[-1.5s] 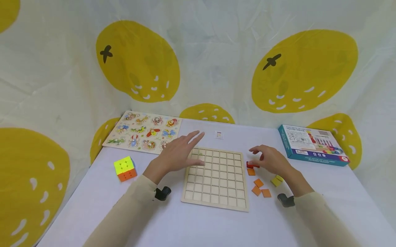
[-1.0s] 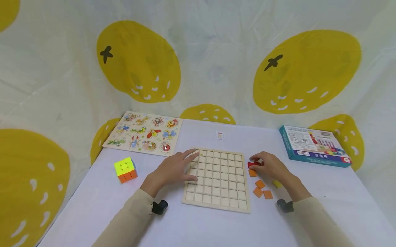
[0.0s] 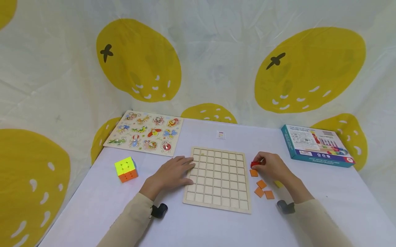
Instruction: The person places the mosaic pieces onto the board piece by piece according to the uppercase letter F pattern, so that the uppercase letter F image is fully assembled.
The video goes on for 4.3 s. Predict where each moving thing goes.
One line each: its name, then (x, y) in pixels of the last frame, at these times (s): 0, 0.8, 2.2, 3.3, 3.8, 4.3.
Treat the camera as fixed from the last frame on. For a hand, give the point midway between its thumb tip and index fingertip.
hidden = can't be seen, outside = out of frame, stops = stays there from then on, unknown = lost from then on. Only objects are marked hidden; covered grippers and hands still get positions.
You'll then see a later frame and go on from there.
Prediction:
red square tile: (254, 164) (234, 150) (210, 159) stops
right hand: (257, 166) (240, 151) (214, 160) (215, 160) (215, 161) (219, 157)

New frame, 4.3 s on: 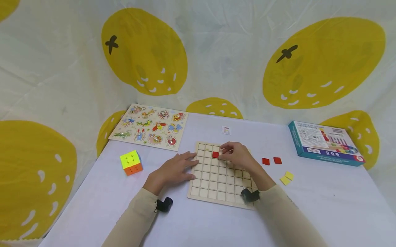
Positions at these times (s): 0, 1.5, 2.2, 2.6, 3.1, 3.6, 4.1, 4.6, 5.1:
red square tile: (265, 161) (266, 161) (262, 153) (255, 151) (247, 153) (230, 154) (224, 156) stops
right hand: (224, 153) (272, 164) (268, 155) (261, 152) (252, 155) (234, 156) (229, 157) stops

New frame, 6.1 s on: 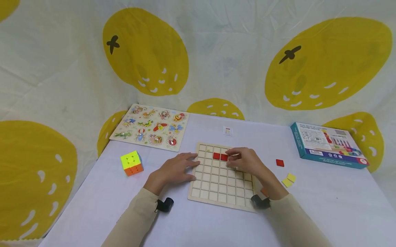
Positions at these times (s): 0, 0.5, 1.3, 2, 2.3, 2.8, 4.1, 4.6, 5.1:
red square tile: (280, 163) (280, 163) (280, 163) (280, 163) (282, 160) (276, 154) (233, 158) stops
right hand: (230, 159) (255, 152) (282, 163) (283, 166) (284, 163) (280, 155) (238, 160) stops

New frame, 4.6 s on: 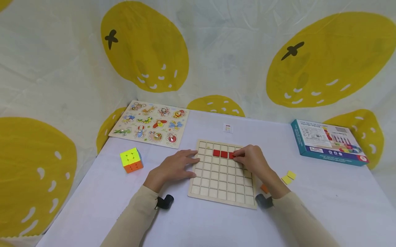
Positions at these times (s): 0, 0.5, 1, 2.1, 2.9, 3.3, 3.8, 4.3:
orange square tile: (261, 168) (261, 168) (261, 168) (261, 168) (261, 167) (261, 158) (252, 153) (235, 156)
right hand: (238, 158) (237, 158) (238, 158) (266, 169) (266, 170) (266, 160) (257, 155) (239, 157)

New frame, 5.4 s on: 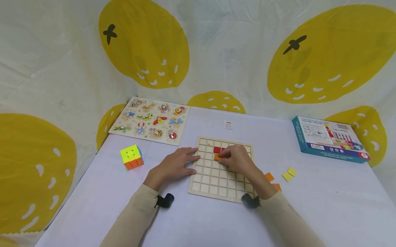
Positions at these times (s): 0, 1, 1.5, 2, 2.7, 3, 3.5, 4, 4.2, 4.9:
orange square tile: (269, 177) (269, 177) (269, 177) (269, 177) (269, 177) (269, 177) (267, 176) (268, 171) (269, 168) (262, 163)
right hand: (222, 160) (221, 160) (221, 160) (230, 156) (266, 162) (272, 174) (272, 179) (273, 173) (275, 171) (266, 165)

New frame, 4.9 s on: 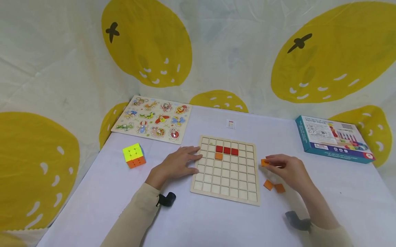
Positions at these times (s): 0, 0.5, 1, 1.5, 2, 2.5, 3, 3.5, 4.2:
orange square tile: (265, 163) (246, 159) (230, 160) (220, 163) stops
right hand: (269, 164) (251, 160) (235, 164) (224, 166) (224, 166) (224, 166) (223, 166) (235, 164) (271, 180)

